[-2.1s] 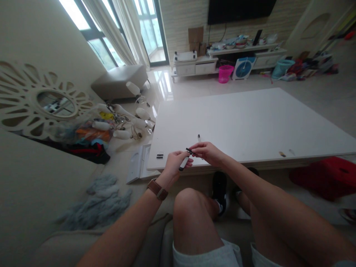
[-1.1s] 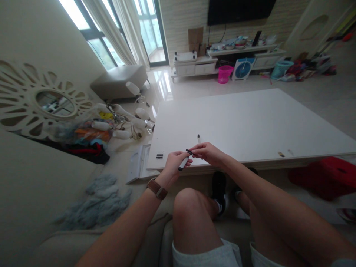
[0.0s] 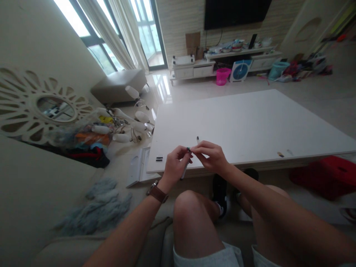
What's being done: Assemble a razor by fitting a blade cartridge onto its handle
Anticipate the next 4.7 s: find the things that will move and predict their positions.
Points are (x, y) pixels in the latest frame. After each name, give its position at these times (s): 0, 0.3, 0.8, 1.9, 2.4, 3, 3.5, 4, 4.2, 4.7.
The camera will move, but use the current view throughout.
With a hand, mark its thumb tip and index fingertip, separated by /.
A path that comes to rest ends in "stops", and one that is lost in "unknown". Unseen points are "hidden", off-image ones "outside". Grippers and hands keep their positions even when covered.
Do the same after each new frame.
silver and black razor handle: (185, 168) (184, 158) (182, 156) (184, 161) (185, 161) (185, 162) (184, 164) (183, 162) stops
black and green blade cartridge: (189, 150) (188, 150) (189, 150) (191, 147) (191, 147) (190, 148) (194, 143) (196, 143) (192, 147) (188, 151)
left hand: (192, 152)/(190, 154) (190, 151)/(190, 149) (189, 151)/(190, 149) (191, 149)/(192, 151) (192, 150)/(191, 152) (191, 150)/(191, 154) (190, 150)/(189, 153) (189, 148)/(186, 151) (188, 147)/(185, 149) (187, 148)/(184, 148)
right hand: (195, 154)/(188, 153) (193, 154)/(189, 152) (194, 153)/(189, 150) (193, 149)/(187, 146) (194, 149)/(187, 146) (192, 150)/(189, 148) (194, 147)/(192, 142) (195, 143)/(195, 143) (193, 147)/(195, 145) (190, 154)/(192, 150)

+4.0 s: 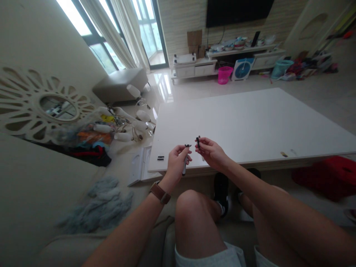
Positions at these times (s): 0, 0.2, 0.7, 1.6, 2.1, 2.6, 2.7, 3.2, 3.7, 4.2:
silver and black razor handle: (185, 162) (184, 161) (183, 161) (192, 165) (197, 164) (196, 162) (196, 162) (196, 162) (197, 164) (194, 167)
black and green blade cartridge: (198, 142) (194, 146) (190, 150) (198, 142) (194, 148) stops
left hand: (191, 147)/(188, 150) (190, 147)/(187, 148) (189, 147)/(185, 147) (191, 151)/(196, 151) stops
right hand: (198, 142)/(197, 142) (196, 146)/(197, 145) (192, 153)/(194, 149) (197, 144)/(197, 140) (195, 148)/(195, 146) stops

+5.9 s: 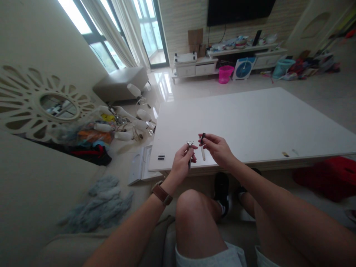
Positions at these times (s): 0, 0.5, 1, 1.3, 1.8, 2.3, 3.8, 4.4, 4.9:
black and green blade cartridge: (202, 139) (199, 143) (198, 146) (198, 146) (198, 145) (198, 145) (199, 149) (197, 149) (197, 147)
left hand: (194, 148)/(197, 149) (199, 151)/(201, 157) (201, 153)/(202, 159) (200, 153)/(201, 159) (200, 152)/(202, 158) (200, 152)/(201, 159) (204, 156)/(205, 160) (198, 152)/(201, 158) (198, 150)/(197, 149)
right hand: (202, 140)/(199, 135) (200, 144)/(200, 146) (201, 146)/(200, 148) (202, 145)/(200, 147) (201, 145)/(200, 147) (201, 146)/(200, 148) (199, 148)/(200, 149) (203, 139)/(195, 138) (203, 140)/(196, 138)

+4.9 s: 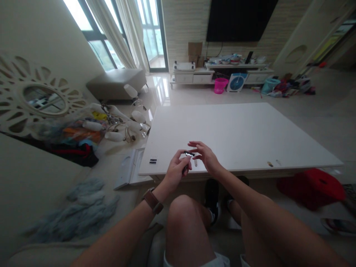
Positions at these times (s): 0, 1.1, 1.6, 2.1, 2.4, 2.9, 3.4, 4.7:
silver and black razor handle: (186, 163) (183, 168) (184, 171) (183, 170) (185, 169) (184, 169) (186, 169) (183, 165)
left hand: (191, 156)/(190, 155) (190, 158)/(188, 160) (191, 163)/(186, 169) (192, 160)/(190, 162) (191, 156)/(192, 161) (187, 155)/(191, 165) (191, 158)/(193, 158) (190, 159)/(190, 161)
right hand: (197, 146)/(190, 145) (192, 152)/(191, 152) (188, 161)/(186, 152) (190, 157)/(191, 148) (192, 152)/(195, 146) (187, 157)/(183, 156) (188, 154)/(184, 155) (187, 158)/(188, 158)

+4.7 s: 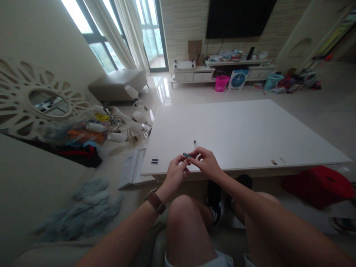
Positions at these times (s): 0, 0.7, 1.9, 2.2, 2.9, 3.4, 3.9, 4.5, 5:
silver and black razor handle: (184, 165) (183, 165) (183, 164) (184, 163) (182, 163) (183, 158) stops

